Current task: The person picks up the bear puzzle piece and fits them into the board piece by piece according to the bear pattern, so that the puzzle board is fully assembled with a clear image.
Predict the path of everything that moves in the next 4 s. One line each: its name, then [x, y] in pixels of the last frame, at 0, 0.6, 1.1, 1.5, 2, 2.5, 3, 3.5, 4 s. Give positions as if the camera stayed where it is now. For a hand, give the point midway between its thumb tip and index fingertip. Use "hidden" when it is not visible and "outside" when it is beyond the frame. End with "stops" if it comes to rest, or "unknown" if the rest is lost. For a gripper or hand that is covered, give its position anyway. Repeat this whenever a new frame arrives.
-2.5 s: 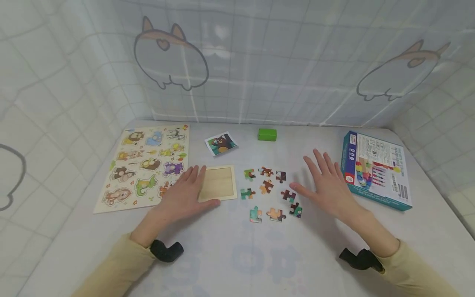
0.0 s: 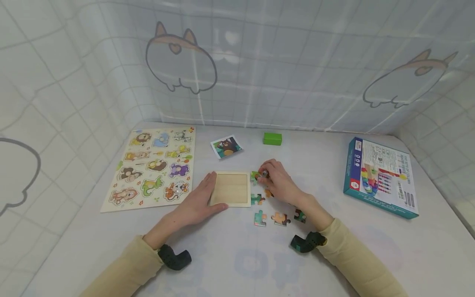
light green corner puzzle piece: [255, 176] [237, 178] [225, 179] [221, 179] stops
right hand: [252, 177] [234, 179] [222, 179] [219, 180] [217, 179] [217, 177] [217, 177] [218, 177] [239, 179]

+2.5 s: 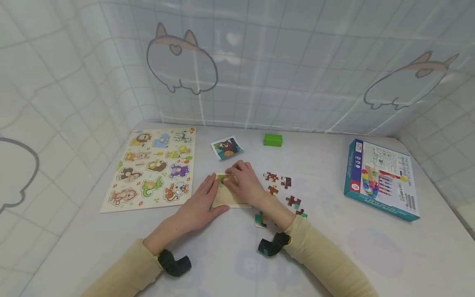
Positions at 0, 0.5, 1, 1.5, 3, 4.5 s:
right hand: [217, 178] [218, 178] [218, 178] [240, 180] [268, 178] [266, 177]

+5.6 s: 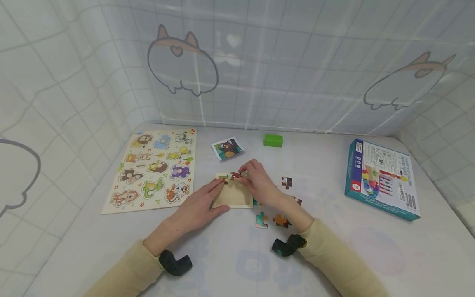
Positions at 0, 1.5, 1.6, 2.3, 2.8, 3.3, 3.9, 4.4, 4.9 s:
right hand: [233, 177] [229, 180] [229, 180] [228, 181] [228, 181] [228, 178] [228, 179] [236, 176] [274, 178]

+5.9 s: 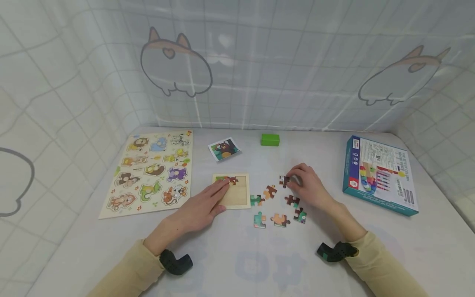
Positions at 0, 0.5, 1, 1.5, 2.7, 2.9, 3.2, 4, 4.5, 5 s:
dark brown and white corner puzzle piece: [285, 180] [285, 180] [279, 178] [251, 179] [241, 179] stops
right hand: [281, 182] [282, 182] [276, 180] [248, 181] [237, 181] stops

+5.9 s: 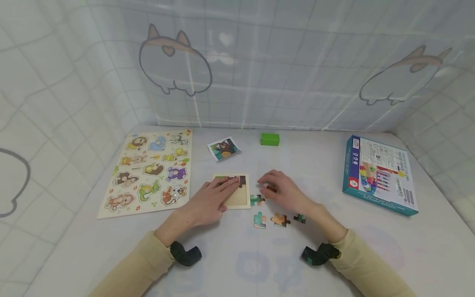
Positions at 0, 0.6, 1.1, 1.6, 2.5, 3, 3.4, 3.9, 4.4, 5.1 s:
teal green edge puzzle piece: [257, 200] [256, 199] [257, 198] [258, 197] [237, 190] [224, 191] [223, 190] stops
left hand: [226, 194] [225, 194] [217, 196] [214, 196] [216, 196] stops
right hand: [253, 188] [252, 202] [253, 201] [254, 199] [232, 193] [219, 194] stops

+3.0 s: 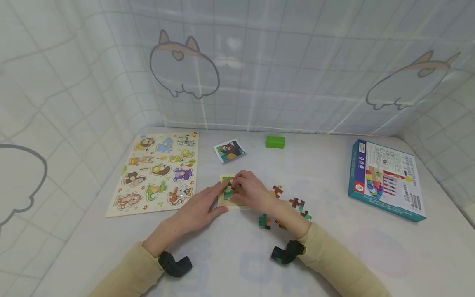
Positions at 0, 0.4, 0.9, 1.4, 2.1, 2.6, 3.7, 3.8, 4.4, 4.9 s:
right hand: [224, 195] [223, 194] [222, 193] [223, 193] [224, 193] [224, 191] [235, 184] [241, 182] [271, 184] [276, 192]

